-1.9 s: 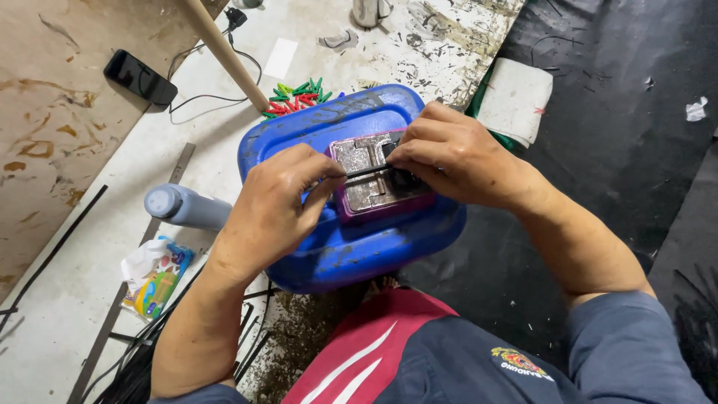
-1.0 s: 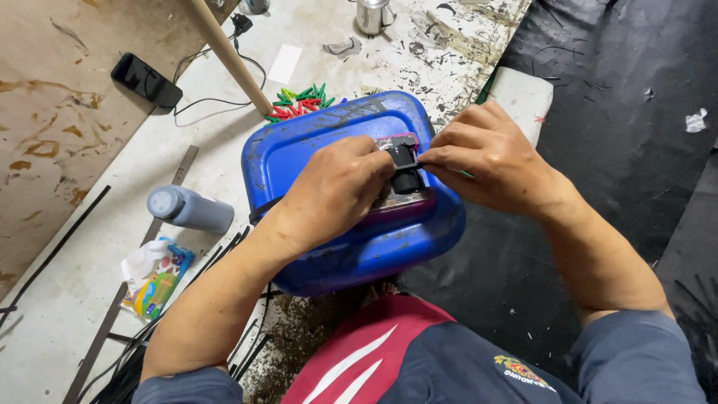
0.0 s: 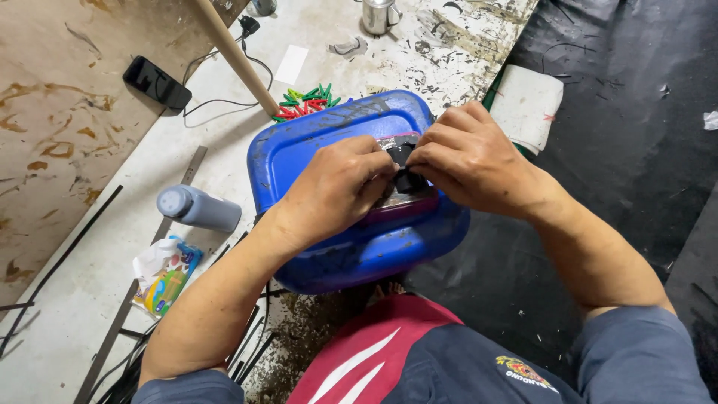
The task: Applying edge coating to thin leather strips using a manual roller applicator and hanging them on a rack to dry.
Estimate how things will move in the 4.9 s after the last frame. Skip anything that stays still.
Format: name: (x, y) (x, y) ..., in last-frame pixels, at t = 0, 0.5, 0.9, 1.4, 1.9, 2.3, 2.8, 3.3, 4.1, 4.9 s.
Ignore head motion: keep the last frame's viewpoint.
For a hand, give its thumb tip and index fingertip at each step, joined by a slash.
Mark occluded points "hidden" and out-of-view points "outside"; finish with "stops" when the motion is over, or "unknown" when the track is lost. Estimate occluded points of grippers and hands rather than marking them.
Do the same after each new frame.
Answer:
thin black leather strip: (402, 168) (407, 167) (416, 165) (406, 166) (398, 166) (412, 165) (414, 166) (403, 166) (410, 166) (413, 166)
right hand: (408, 161)/(417, 161) (417, 160)/(423, 158) (441, 153)/(446, 150) (415, 159)/(423, 158) (399, 164)/(408, 161) (429, 155)/(435, 154) (436, 156)/(442, 155) (409, 161)/(419, 159) (426, 158)/(435, 156) (430, 160)/(439, 156)

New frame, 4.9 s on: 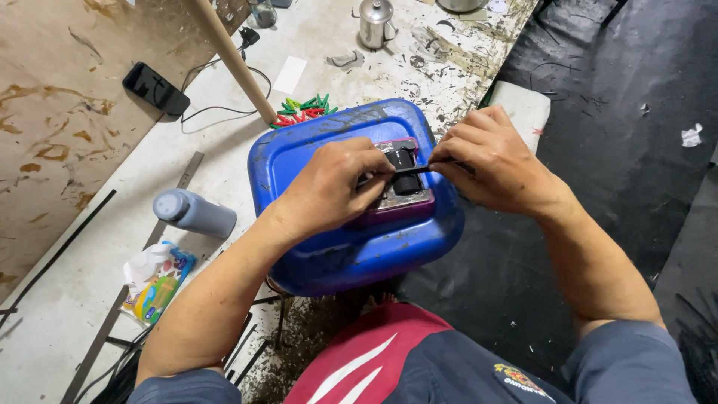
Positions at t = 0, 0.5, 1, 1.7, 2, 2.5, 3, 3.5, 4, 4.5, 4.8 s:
right hand: (428, 166)/(436, 161) (431, 162)/(440, 159) (423, 164)/(433, 161) (426, 165)/(437, 161) (401, 169)/(412, 164) (399, 169)/(409, 164) (410, 167)/(421, 163) (421, 165)/(431, 162) (428, 165)/(435, 162) (427, 162)/(437, 160) (400, 169)/(411, 165)

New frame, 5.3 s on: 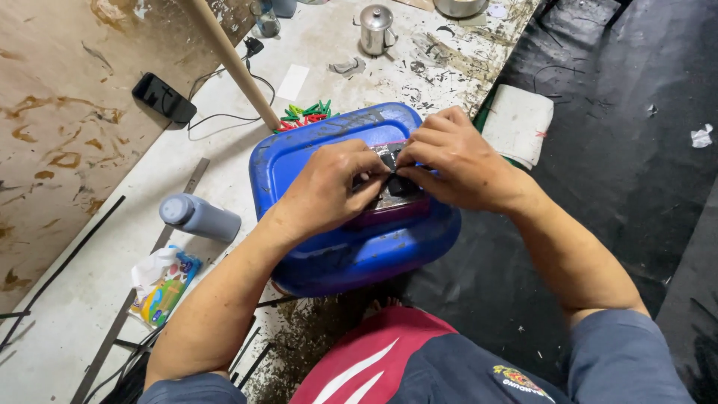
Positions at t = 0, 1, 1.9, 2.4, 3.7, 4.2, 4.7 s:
right hand: (398, 170)/(409, 166) (414, 166)/(423, 163) (413, 165)/(423, 162) (404, 169)/(413, 165) (414, 165)/(425, 162) stops

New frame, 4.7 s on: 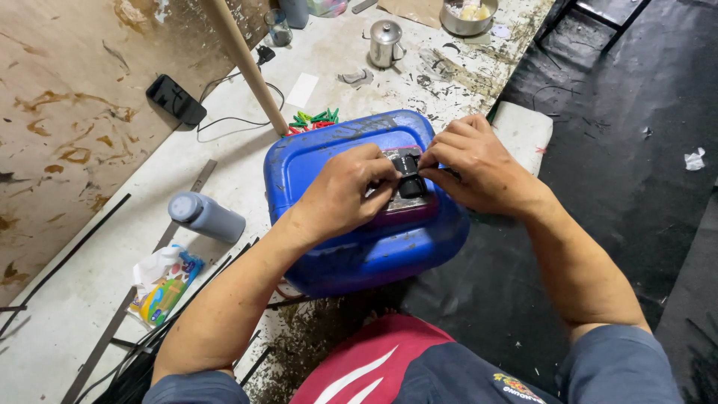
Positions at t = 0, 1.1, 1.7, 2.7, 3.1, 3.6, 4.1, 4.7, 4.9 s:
thin black leather strip: (409, 175) (439, 175) (470, 225) outside outside outside outside outside outside
left hand: (391, 188)/(393, 185) (406, 189)/(426, 155) (461, 229)/(453, 242) outside outside outside outside unknown
right hand: (419, 171)/(430, 169) (457, 170)/(464, 167) (480, 224)/(479, 225) outside outside outside outside outside outside

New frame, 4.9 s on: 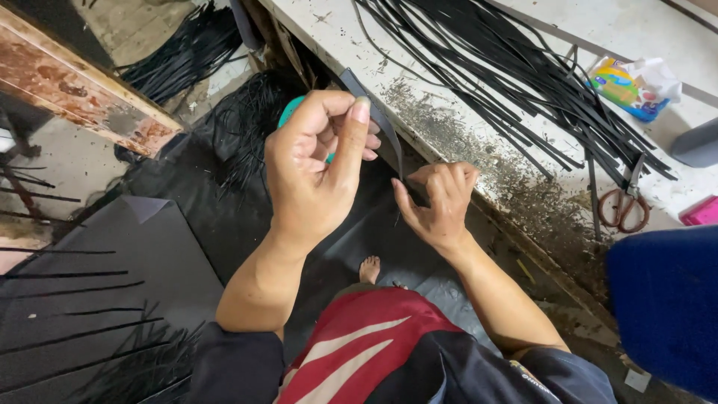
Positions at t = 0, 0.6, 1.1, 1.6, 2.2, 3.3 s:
thin black leather strip: (401, 175) (398, 168) (317, 119) (298, 78) (262, 62) (221, 63)
left hand: (365, 113)/(368, 122) (332, 106)/(336, 125) (180, 94)/(191, 110) outside outside outside
right hand: (396, 177)/(417, 185) (403, 177)/(416, 187) (367, 133)/(377, 138) (338, 112)/(344, 118) (320, 116)/(325, 117) (282, 148)/(283, 140)

